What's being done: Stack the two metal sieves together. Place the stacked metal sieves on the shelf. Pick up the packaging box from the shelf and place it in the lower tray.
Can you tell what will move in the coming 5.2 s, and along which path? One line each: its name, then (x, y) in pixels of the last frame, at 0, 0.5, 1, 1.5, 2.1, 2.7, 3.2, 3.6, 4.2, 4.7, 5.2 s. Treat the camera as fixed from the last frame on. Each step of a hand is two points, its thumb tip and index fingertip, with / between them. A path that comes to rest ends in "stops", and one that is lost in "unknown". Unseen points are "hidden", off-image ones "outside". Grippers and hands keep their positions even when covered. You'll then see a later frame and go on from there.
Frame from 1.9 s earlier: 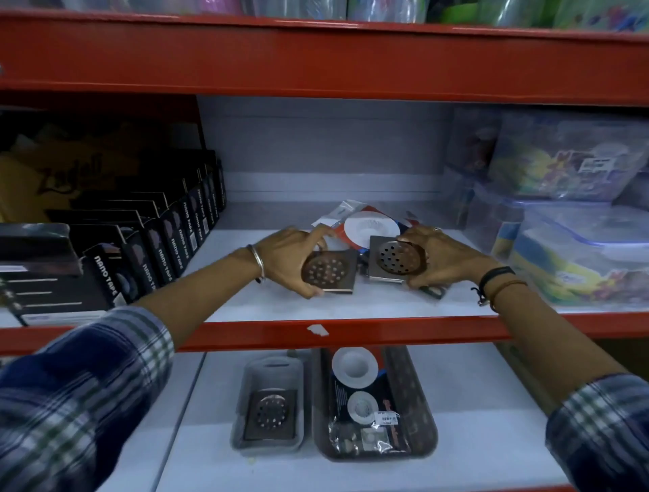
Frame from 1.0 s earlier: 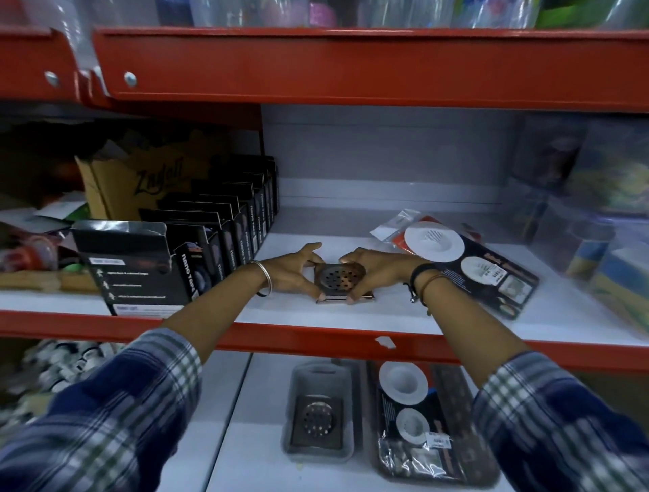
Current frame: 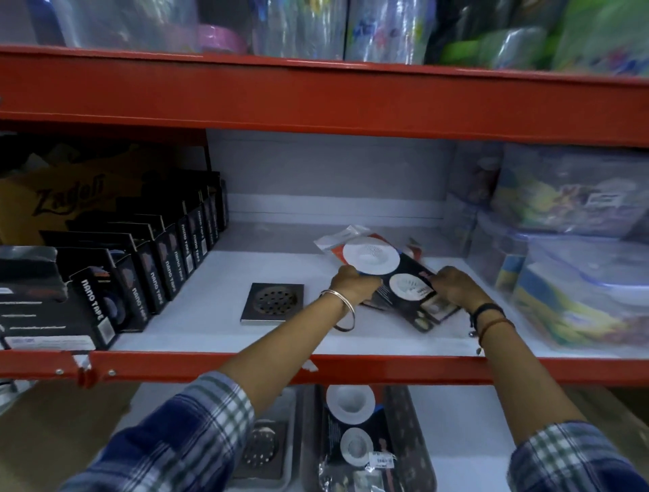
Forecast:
square metal sieve: hidden hidden hidden hidden hidden (265, 307) (265, 307) (265, 307) (265, 306) (279, 298) (246, 446)
square metal sieve: (274, 302) (274, 302) (274, 302) (274, 302) (274, 302) (228, 449) (254, 442) (248, 443) (234, 453) stops
black and red sink strainer package: (392, 274) (395, 265) (390, 296) (385, 292) stops
left hand: (383, 284)/(378, 277) (367, 272)/(357, 272) (353, 310)/(350, 316) (300, 296)/(288, 259) (206, 321)/(199, 273) (205, 327)/(195, 276) (205, 325)/(195, 277) (203, 327)/(197, 279) (203, 331)/(204, 282) (205, 329)/(204, 281) (202, 330)/(192, 279)
right hand: (422, 274)/(433, 288) (420, 285)/(422, 285) (419, 320)/(425, 318) (344, 299)/(361, 261) (269, 324)/(278, 278) outside/(226, 414) (252, 478)/(261, 418) (247, 459)/(261, 414) (265, 335)/(266, 291) (267, 322)/(278, 292) outside/(230, 424)

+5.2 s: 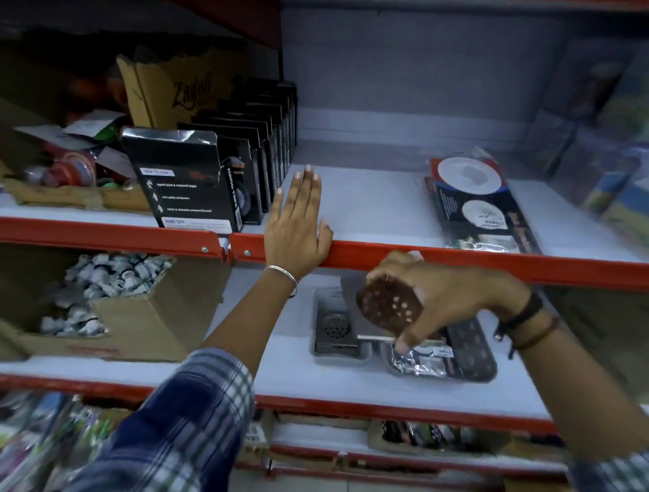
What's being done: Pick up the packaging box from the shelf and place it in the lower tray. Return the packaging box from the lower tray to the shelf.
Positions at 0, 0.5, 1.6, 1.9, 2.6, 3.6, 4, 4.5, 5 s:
square metal sieve: (383, 305) (337, 324) (364, 345) stops
black and red sink strainer package: (479, 202) (479, 202) (478, 203) (477, 202) (514, 291) (443, 346) (470, 352) (470, 352) hidden
black and red sink strainer package: hidden hidden hidden hidden hidden (487, 217) (487, 217) (483, 195) (505, 332)
left hand: (322, 222)/(312, 175) (322, 222)/(309, 175) (466, 221)/(447, 177) (475, 226)/(445, 192) (488, 350)/(463, 315) (430, 377)/(419, 369) (486, 271)/(483, 256) (460, 204)/(441, 183) (466, 358)/(454, 332)
right hand: (395, 352)/(365, 291) (334, 347)/(340, 306) (504, 219)/(508, 202) (509, 216)/(524, 219) (592, 328)/(584, 312) (483, 372)/(478, 366) (557, 264)/(549, 259) (529, 198)/(529, 185) (579, 347)/(583, 328)

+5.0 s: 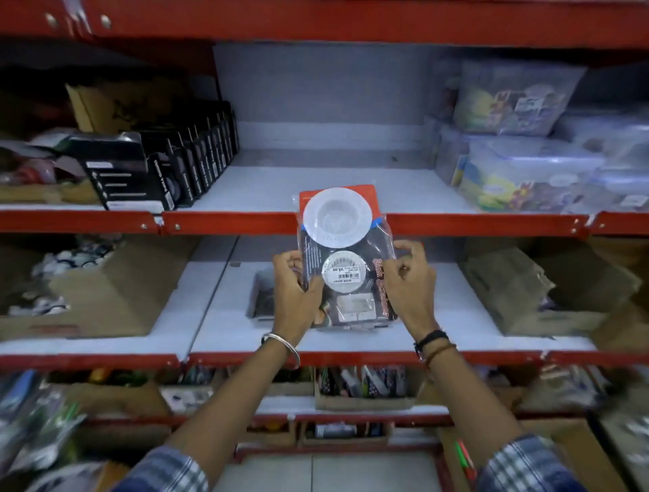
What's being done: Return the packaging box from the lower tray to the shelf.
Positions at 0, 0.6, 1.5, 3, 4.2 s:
square metal sieve: (266, 302) (266, 302) (275, 297) (274, 324) (274, 324)
black and red sink strainer package: (343, 256) (352, 308) (348, 290) (346, 284) (341, 299)
small light gray plastic basket: (264, 296) (264, 296) (264, 296) (264, 296) (272, 315)
left hand: (316, 275)/(303, 256) (332, 323)/(332, 318) (273, 304)/(269, 283) (331, 297)/(322, 285) (263, 349)/(274, 345)
right hand: (387, 259)/(391, 248) (395, 323)/(387, 314) (283, 301)/(284, 278) (357, 297)/(365, 294) (334, 345)/(336, 348)

